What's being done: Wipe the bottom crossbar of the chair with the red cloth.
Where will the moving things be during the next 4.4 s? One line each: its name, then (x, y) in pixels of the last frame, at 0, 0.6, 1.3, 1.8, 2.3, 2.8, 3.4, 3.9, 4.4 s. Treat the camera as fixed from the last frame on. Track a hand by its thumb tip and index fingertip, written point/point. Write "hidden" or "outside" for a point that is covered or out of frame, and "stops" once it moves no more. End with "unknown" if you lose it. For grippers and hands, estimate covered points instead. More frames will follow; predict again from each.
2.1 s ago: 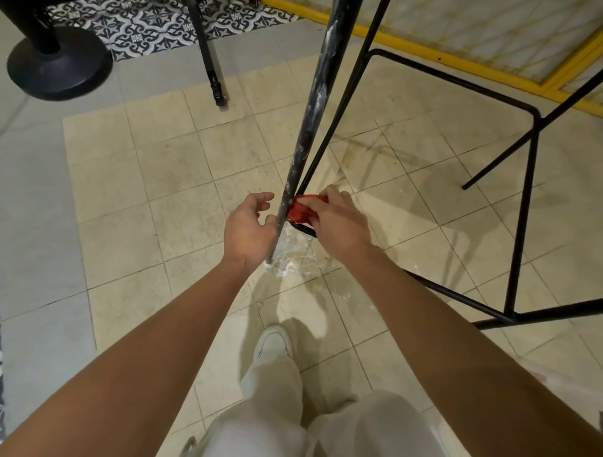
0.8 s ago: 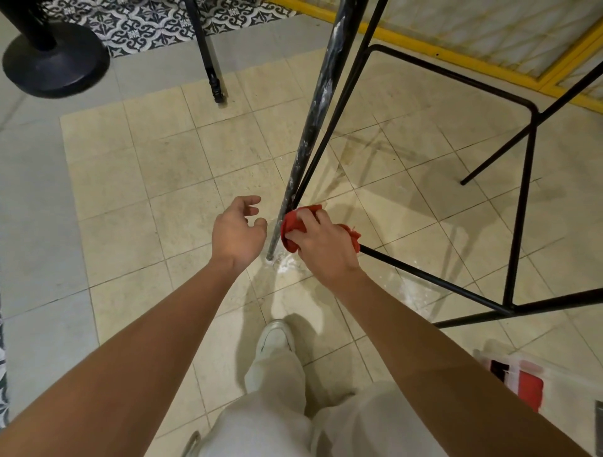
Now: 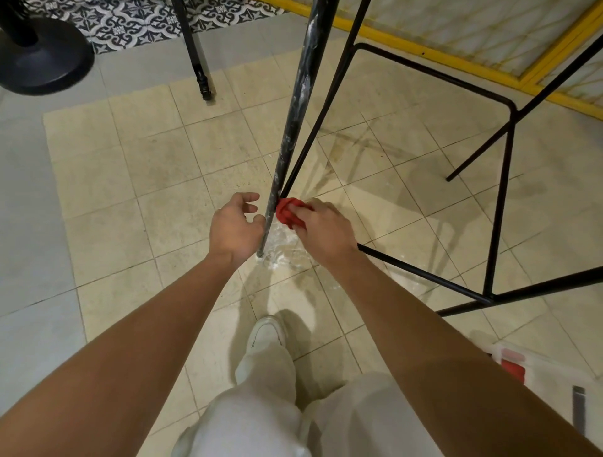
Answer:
red cloth: (289, 212) (287, 195) (292, 187) (302, 229) (300, 231) (283, 231) (368, 244) (366, 245) (380, 251)
left hand: (257, 213)/(256, 193) (240, 206)/(244, 185) (251, 204)/(256, 184) (254, 204)/(257, 184) (244, 206)/(248, 186) (247, 207)/(251, 189) (263, 217)/(264, 200) (277, 228)/(276, 215) (306, 244)/(303, 219)
right hand: (295, 218)/(292, 201) (300, 206)/(280, 185) (300, 196)/(285, 172) (321, 235)/(294, 220) (316, 239)/(299, 220) (300, 240)/(282, 216) (381, 258)/(377, 234) (379, 256)/(375, 234) (389, 261)/(386, 239)

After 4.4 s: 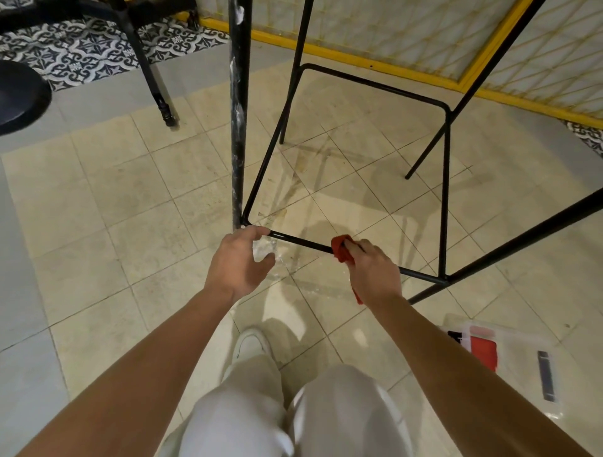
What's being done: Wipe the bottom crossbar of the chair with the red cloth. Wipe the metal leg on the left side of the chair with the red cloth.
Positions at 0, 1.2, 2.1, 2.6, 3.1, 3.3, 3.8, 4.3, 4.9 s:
red cloth: (342, 249) (239, 131) hidden hidden hidden hidden hidden hidden hidden
left hand: (271, 251)/(266, 228) (194, 70)/(207, 7) unknown
right hand: (350, 257)/(346, 237) (185, 158)/outside unknown

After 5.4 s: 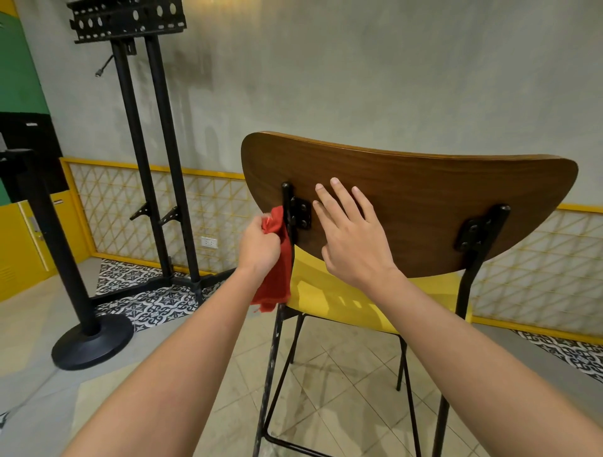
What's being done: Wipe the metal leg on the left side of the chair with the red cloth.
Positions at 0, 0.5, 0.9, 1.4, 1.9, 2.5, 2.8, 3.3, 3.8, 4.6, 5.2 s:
red cloth: (278, 262) (294, 245) (294, 234) (285, 245) (285, 270) (300, 261) (302, 267) (287, 286) (276, 289) (286, 245) (287, 272)
left hand: (270, 233)/(282, 223) (287, 226)/(292, 206) (287, 217)/(289, 198) (270, 226)/(272, 205) (272, 242)/(285, 237) (293, 258)/(292, 238) (295, 252)/(293, 230) (275, 264)/(279, 248) (270, 257)/(279, 257) (262, 257)/(269, 258) (265, 259)/(275, 259)
right hand: (330, 240)/(324, 200) (335, 243)/(326, 205) (336, 243)/(326, 205) (334, 245)/(325, 207) (335, 248)/(325, 209) (337, 254)/(326, 219) (336, 254)/(325, 218) (334, 261)/(325, 225) (322, 272)/(315, 244) (301, 264)/(287, 242) (306, 290)/(288, 267)

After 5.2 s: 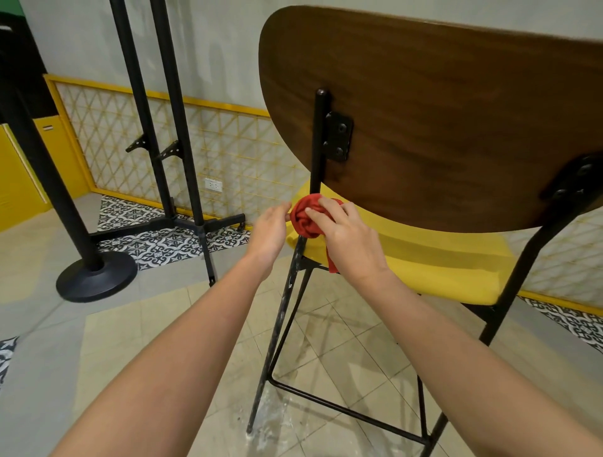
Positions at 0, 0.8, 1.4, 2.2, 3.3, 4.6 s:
red cloth: (310, 219) (315, 245) (297, 215) (298, 231) (311, 264) (293, 245)
left hand: (285, 201)/(295, 202) (285, 207)/(297, 208) (273, 214)/(284, 212) (268, 221)/(279, 220) (276, 228)/(286, 227) (261, 240)/(271, 241)
right hand: (331, 242)/(313, 213) (316, 237)/(311, 209) (318, 221)/(304, 212) (325, 249)/(307, 236) (318, 245)/(322, 222) (319, 266)/(302, 246)

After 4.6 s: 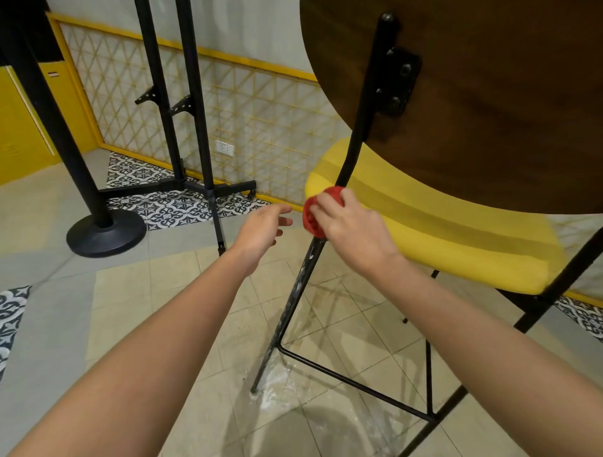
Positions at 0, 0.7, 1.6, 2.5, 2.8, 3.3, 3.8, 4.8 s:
red cloth: (318, 212) (316, 226) (323, 262) (327, 283) (327, 285) (302, 319) (294, 270) (286, 282)
left hand: (284, 203)/(294, 206) (278, 216)/(288, 217) (289, 218)/(295, 221) (286, 224)/(292, 225) (290, 229)/(294, 231) (313, 279)/(299, 279) (292, 235)/(287, 230) (303, 244)/(307, 243)
right hand: (345, 236)/(329, 214) (343, 248)/(319, 220) (329, 260)/(327, 233) (326, 261)/(315, 250) (326, 264)/(315, 251) (298, 287)/(303, 285) (335, 252)/(330, 245) (339, 245)/(319, 250)

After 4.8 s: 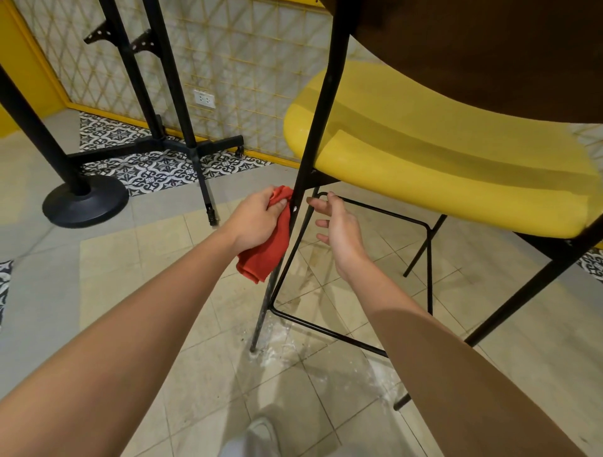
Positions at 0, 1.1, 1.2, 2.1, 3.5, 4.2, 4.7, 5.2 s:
red cloth: (269, 240) (284, 214) (295, 204) (272, 244) (292, 268) (278, 272) (262, 255) (271, 259)
left hand: (286, 194)/(291, 194) (284, 222)/(290, 201) (292, 217)/(300, 193) (272, 207)/(276, 199) (280, 233)/(276, 234) (274, 234)/(282, 234) (283, 225)/(293, 241) (277, 222)/(291, 233)
right hand: (329, 192)/(304, 200) (328, 199)/(294, 209) (329, 200)/(297, 212) (329, 203)/(293, 218) (321, 219)/(290, 229) (320, 218)/(288, 228) (328, 219)/(297, 229) (325, 226)/(297, 233)

